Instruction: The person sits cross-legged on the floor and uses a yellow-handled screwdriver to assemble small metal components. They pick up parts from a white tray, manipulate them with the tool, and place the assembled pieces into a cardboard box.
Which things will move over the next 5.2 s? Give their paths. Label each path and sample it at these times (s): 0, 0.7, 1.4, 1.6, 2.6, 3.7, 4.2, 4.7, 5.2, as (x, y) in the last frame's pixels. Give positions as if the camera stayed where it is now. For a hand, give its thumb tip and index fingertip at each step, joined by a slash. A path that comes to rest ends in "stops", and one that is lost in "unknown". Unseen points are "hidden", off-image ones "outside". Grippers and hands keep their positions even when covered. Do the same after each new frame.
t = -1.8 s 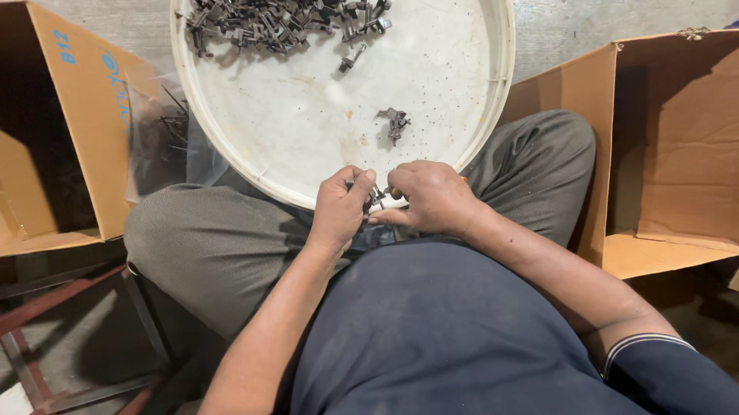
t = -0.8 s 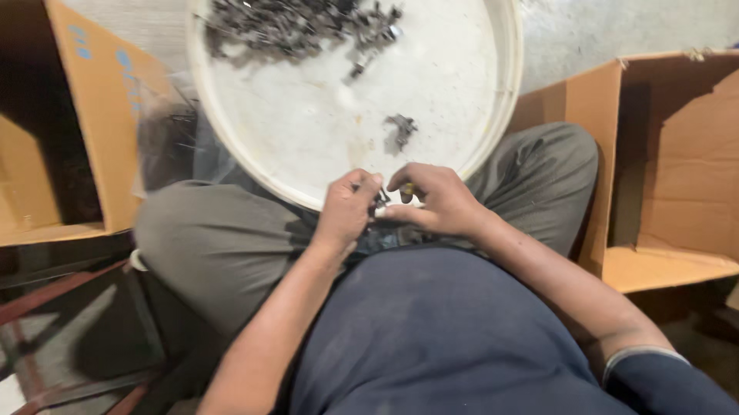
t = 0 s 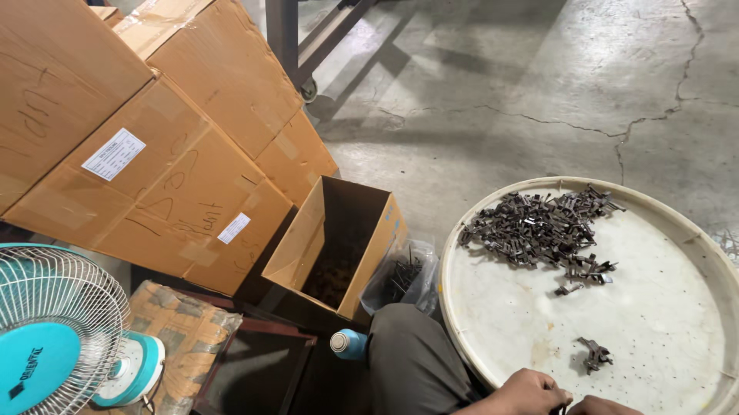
yellow-handled screwdriver: hidden hidden outside outside (598, 414) outside hidden hidden hidden
small dark metal components: (560, 410) outside outside (552, 414) (558, 402) (565, 408) (566, 410) outside (581, 406)
left hand: (567, 395)/(555, 404) (551, 396)/(555, 408) (550, 386)/(550, 402) (549, 384)/(549, 399) (555, 390)/(562, 399) (555, 404)/outside (556, 409)/outside (584, 414)/outside (568, 400)/(568, 413)
right hand: (565, 408)/(566, 411) outside outside outside (560, 405)/(575, 397) outside outside outside/(601, 412) (582, 406)/(596, 410)

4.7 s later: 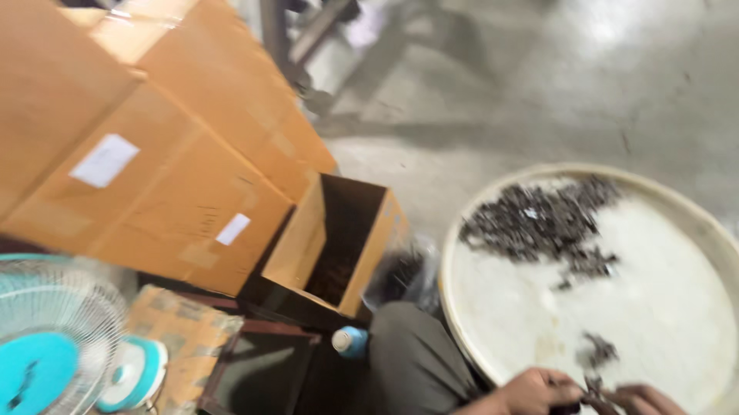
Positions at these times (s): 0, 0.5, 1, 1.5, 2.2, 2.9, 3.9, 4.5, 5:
yellow-handled screwdriver: hidden hidden (601, 389) (587, 393) (598, 379) (587, 358) (570, 375) (554, 367) (560, 371)
small dark metal components: (590, 392) (571, 382) (562, 380) (556, 382) (569, 385) (568, 363) (538, 371) (526, 367) (531, 367)
left hand: (574, 391)/(580, 394) (558, 378)/(559, 390) (557, 380)/(559, 394) (555, 388)/(555, 399) (570, 391)/(568, 399) (569, 365)/(562, 363) (536, 360)/(533, 362) stops
right hand: (595, 399)/(589, 388) (571, 383)/(585, 386) (569, 386)/(579, 368) (562, 385)/(573, 383) (577, 383)/(580, 370) (567, 354)/(567, 348) (545, 374)/(552, 369) (536, 376)/(543, 370) (538, 378)/(546, 376)

